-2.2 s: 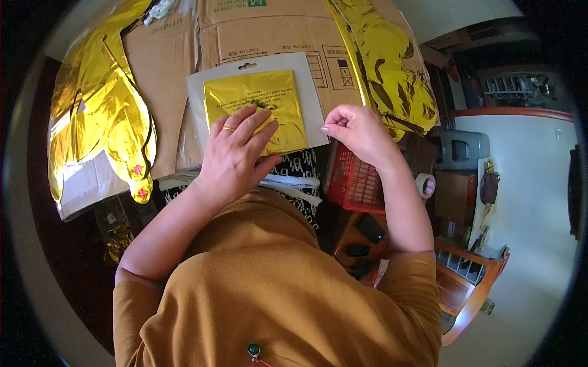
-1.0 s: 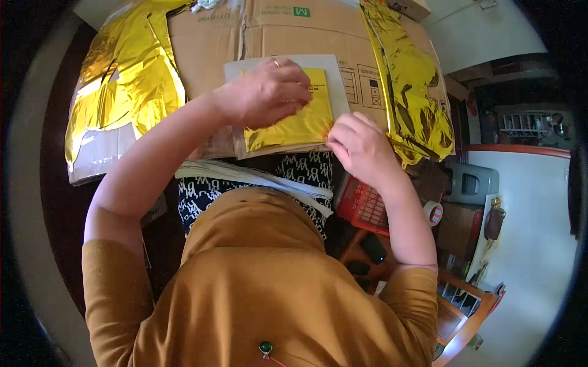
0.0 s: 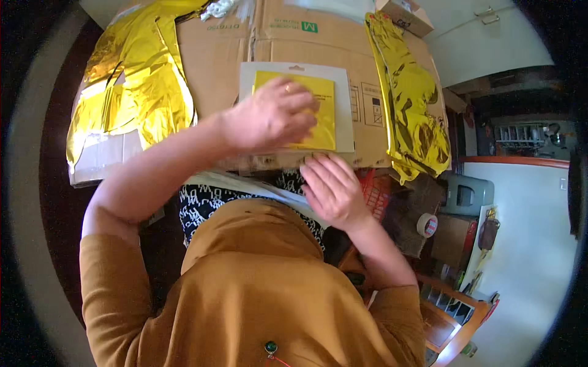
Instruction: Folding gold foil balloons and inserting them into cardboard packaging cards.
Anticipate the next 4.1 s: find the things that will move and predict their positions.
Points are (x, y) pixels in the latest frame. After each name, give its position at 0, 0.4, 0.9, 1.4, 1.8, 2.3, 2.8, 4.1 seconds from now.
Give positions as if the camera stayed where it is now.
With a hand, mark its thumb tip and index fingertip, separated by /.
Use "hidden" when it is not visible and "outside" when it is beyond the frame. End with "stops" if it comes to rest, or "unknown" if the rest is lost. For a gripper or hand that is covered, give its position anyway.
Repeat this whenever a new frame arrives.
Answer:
clear plastic straw: hidden hidden (259, 28) (356, 151) (333, 145) hidden hidden hidden
left hand: (302, 138)/(310, 121) (302, 158)/(301, 142) (302, 158)/(299, 146) (295, 155)/(296, 147) (292, 148)/(293, 139) (294, 152)/(293, 143) (263, 178)/(279, 151) (298, 177)/(313, 126)
right hand: (307, 186)/(307, 168) (294, 38)/(298, 42) (255, 18)/(265, 20) (356, 124)/(358, 121) (341, 165)/(350, 167) (343, 150)/(344, 132) (340, 188)/(347, 157) (312, 125)/(333, 90)

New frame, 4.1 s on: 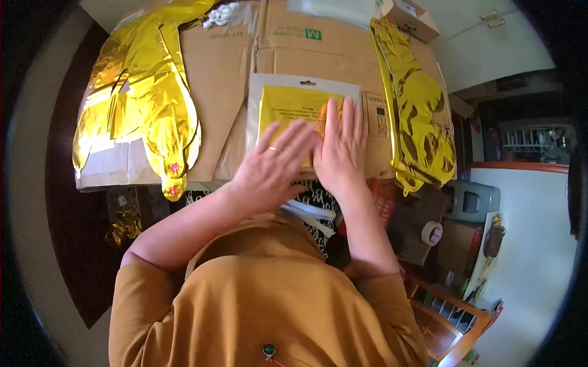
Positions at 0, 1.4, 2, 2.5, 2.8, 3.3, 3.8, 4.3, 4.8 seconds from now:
gold foil letter A balloon: (140, 90) (140, 90) (140, 90) (141, 92) (140, 89) (138, 76) (114, 78) (114, 70) hidden
left hand: (300, 188)/(314, 137) (254, 224)/(266, 213) (181, 177)/(179, 160) (174, 167)/(171, 155) (159, 135)/(152, 140) (141, 127)/(127, 84) (49, 98)/(56, 102) (43, 91)/(48, 91) unknown
right hand: (315, 135)/(335, 99) (392, 183)/(393, 176) (269, 171)/(269, 164) (202, 135)/(200, 124) (181, 138)/(181, 124) (180, 154)/(165, 99) (169, 140)/(175, 94) (154, 83)/(160, 52) (144, 59)/(161, 31)

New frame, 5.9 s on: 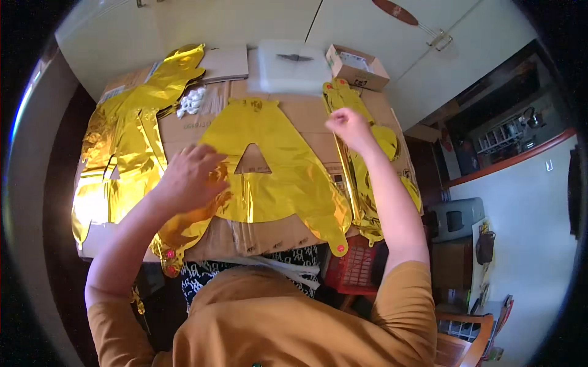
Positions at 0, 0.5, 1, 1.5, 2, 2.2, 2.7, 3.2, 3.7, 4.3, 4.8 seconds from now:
gold foil letter A balloon: (260, 174) (222, 178) stops
gold foil letter B balloon: (377, 161) (366, 154) (366, 133) (365, 77) (256, 158) (273, 162) (265, 169) (268, 175) stops
left hand: (222, 189)/(220, 159) (262, 138)/(264, 123) (375, 79)/(370, 67) (305, 188)/(303, 191) (235, 234)/(239, 238) (209, 225)/(215, 221) (201, 80)/(199, 75) (197, 69)/(188, 72) (197, 83)/(201, 78) (196, 76)/(191, 76) (173, 61)/(171, 59)
right hand: (322, 127)/(330, 116) (346, 98)/(347, 101) (395, 70)/(399, 57) outside (265, 69)/(268, 70) (262, 81)/(268, 83) (265, 85)/(273, 85) (209, 73)/(206, 67) (212, 74)/(207, 71) (209, 74)/(206, 72) (182, 79)/(189, 68)

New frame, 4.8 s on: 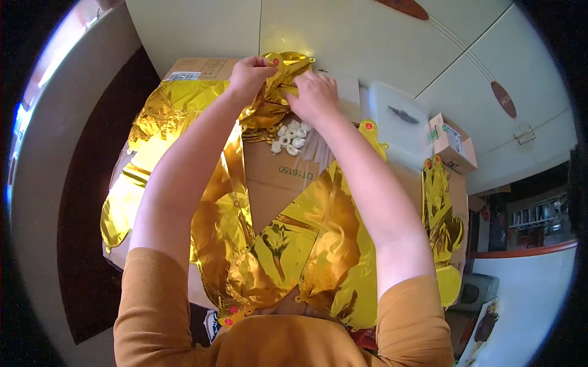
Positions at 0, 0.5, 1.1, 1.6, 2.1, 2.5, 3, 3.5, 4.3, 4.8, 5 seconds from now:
gold foil letter Y balloon: (262, 92) (182, 69) (124, 65) (508, 198) (364, 252) (353, 254) (350, 250) (347, 254) (351, 259) (362, 264) (361, 263)
left hand: (275, 68)/(272, 62) (168, 0)/outside outside (374, 184)/(380, 156) (347, 187)/(360, 184) (331, 214)/(340, 200) (330, 213)/(336, 197) (324, 233)/(333, 216) (320, 230)/(332, 213) (336, 264)/(347, 248) (336, 271)/(350, 255)
right hand: (284, 96)/(295, 86) (276, 116)/(288, 95) (281, 73)/outside (552, 219)/(553, 197) (375, 326)/(377, 319) (349, 317)/(350, 310) (356, 309)/(357, 303) (349, 312)/(348, 304) (365, 314)/(359, 310) (384, 310)/(381, 310) (378, 311)/(374, 311)

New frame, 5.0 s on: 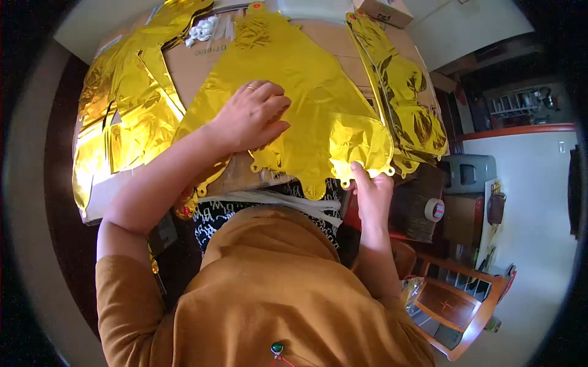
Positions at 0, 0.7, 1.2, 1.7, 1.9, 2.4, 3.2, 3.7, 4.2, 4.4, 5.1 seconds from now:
gold foil letter B balloon: (339, 100) (339, 100) (339, 100) (339, 100) (339, 100) (339, 100) (322, 84) (323, 76) (306, 74) (304, 75) (306, 80)
gold foil letter Y balloon: (308, 110) (286, 110) (285, 113) (283, 114) (282, 115) (284, 113) stops
left hand: (281, 123)/(288, 100) (272, 132)/(293, 103) (270, 119)/(291, 103) (304, 139)/(319, 126) (299, 134)/(315, 117) (301, 134)/(315, 119) (278, 88)/(283, 70) (279, 92)/(283, 73) (281, 93)/(284, 73) (281, 94)/(285, 74) (279, 87)/(282, 71)
right hand: (353, 162)/(351, 166) (287, 183)/(294, 165) (322, 153)/(315, 135) (318, 157)/(314, 135) (322, 169)/(315, 142) (327, 183)/(321, 171) (337, 66)/(350, 62) (339, 63)/(339, 50) (310, 61)/(309, 49) (320, 55)/(312, 49) (309, 79)/(303, 60)

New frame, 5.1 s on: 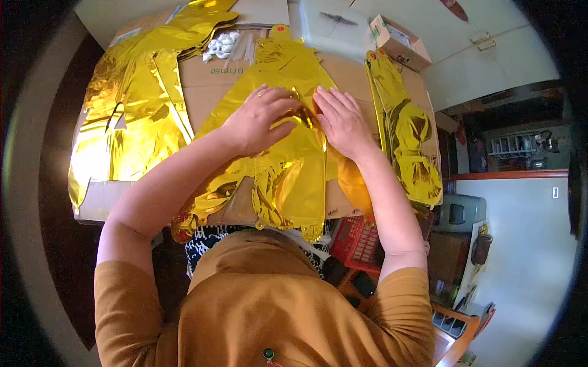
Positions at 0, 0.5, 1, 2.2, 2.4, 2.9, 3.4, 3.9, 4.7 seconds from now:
left hand: (289, 123)/(295, 106) (306, 103)/(322, 88) (261, 107)/(259, 86) (276, 80)/(273, 49) (270, 78)/(269, 50) (241, 129)/(244, 113) (245, 131)/(247, 115) (263, 148)/(263, 122) (261, 168)/(268, 131)
right hand: (320, 117)/(317, 96) (320, 123)/(318, 99) (324, 135)/(324, 107) unknown

